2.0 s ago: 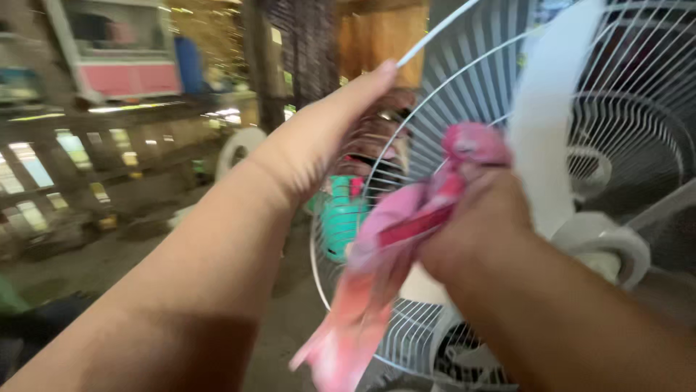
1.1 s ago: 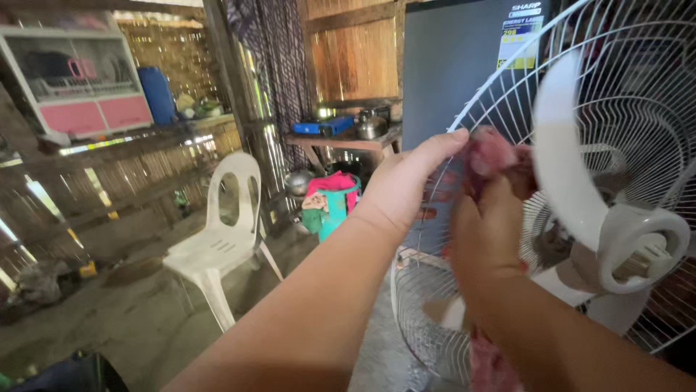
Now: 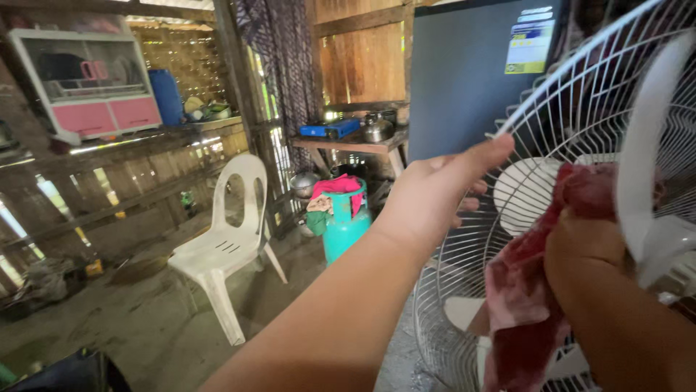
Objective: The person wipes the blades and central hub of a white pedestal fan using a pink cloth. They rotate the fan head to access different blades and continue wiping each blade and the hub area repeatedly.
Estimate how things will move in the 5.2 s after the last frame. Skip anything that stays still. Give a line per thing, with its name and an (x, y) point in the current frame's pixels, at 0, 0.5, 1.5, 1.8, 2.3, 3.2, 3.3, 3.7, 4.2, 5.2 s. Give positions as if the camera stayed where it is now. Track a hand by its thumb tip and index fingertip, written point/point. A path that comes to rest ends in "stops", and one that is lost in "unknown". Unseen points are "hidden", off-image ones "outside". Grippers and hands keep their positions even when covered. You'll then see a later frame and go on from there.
pink cloth: (533, 272) (548, 245) (554, 273) (561, 235) (551, 257) outside outside outside outside (682, 312)
white pedestal fan: (620, 229) (630, 230) (625, 229) (638, 227) (631, 215) (638, 224) (634, 226) (630, 252) (595, 256) (618, 241)
left hand: (509, 141)/(499, 164) (511, 142)/(495, 184) (489, 142)/(477, 178) (475, 137)/(470, 168) (560, 172)/(549, 141) outside outside outside outside/(694, 200) outside/(692, 183)
right hand: (534, 134)/(536, 118) (515, 122)/(510, 111) (607, 117)/(592, 114) (594, 101)/(572, 101) (521, 182)/(502, 162) outside outside outside outside outside

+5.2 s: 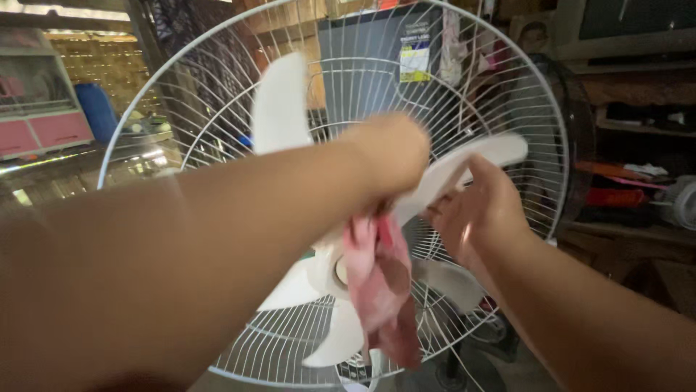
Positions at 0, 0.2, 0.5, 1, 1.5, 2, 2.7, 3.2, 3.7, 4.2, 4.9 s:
pink cloth: (381, 278) (403, 253) (400, 169) (566, 261) (511, 250) (494, 161) (462, 209) (457, 204) (457, 203) (460, 215) (468, 204)
white pedestal fan: (343, 229) (348, 236) (325, 217) (332, 238) (348, 232) (356, 220) (369, 218) (368, 227) (356, 232) stops
left hand: (390, 182)/(389, 182) (435, 122)/(442, 112) (383, 45)/(392, 36) (555, 166)/(523, 125) (470, 220)/(462, 214) (429, 132)/(423, 121) (408, 140)/(409, 156) (405, 145)/(406, 155) (374, 146)/(383, 148) (357, 146)/(365, 153) (353, 146)/(360, 152)
right hand: (473, 157)/(443, 161) (473, 142)/(442, 148) (505, 138)/(497, 144) (592, 158)/(573, 159) (527, 179)/(504, 173) (514, 126)/(503, 107) (444, 147)/(434, 139) (455, 153)/(450, 125) (441, 145)/(442, 138) (415, 141)/(411, 146) (425, 134)/(435, 135)

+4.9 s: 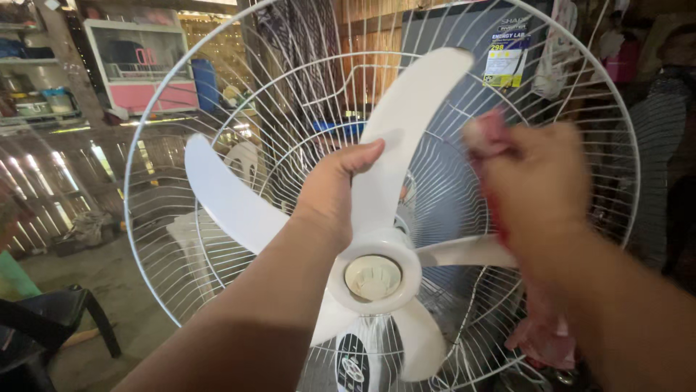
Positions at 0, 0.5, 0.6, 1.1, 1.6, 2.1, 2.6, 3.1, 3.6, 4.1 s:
pink cloth: (511, 240) (513, 262) (544, 236) (499, 285) (510, 300) (477, 300) (540, 265) (536, 275) (572, 228) (563, 210)
white pedestal fan: (375, 240) (372, 244) (376, 239) (369, 237) (352, 238) (358, 242) (363, 232) (363, 232) (363, 240) (358, 233)
left hand: (378, 144)/(390, 152) (378, 152)/(390, 157) (369, 150)/(384, 154) (396, 159)/(406, 157) (429, 160)/(405, 193) (445, 170)/(419, 207) (515, 240)/(505, 212) (527, 218)/(532, 185) (553, 168)/(523, 147) (578, 210)/(544, 156)
right hand: (472, 143)/(488, 146) (469, 163)/(473, 162) (516, 124)/(507, 123) (467, 228)/(457, 208) (544, 238)/(534, 235) (452, 209)/(442, 221) (581, 207)/(567, 201) (636, 172)/(607, 189) (624, 146)/(566, 158) (640, 144)/(555, 188)

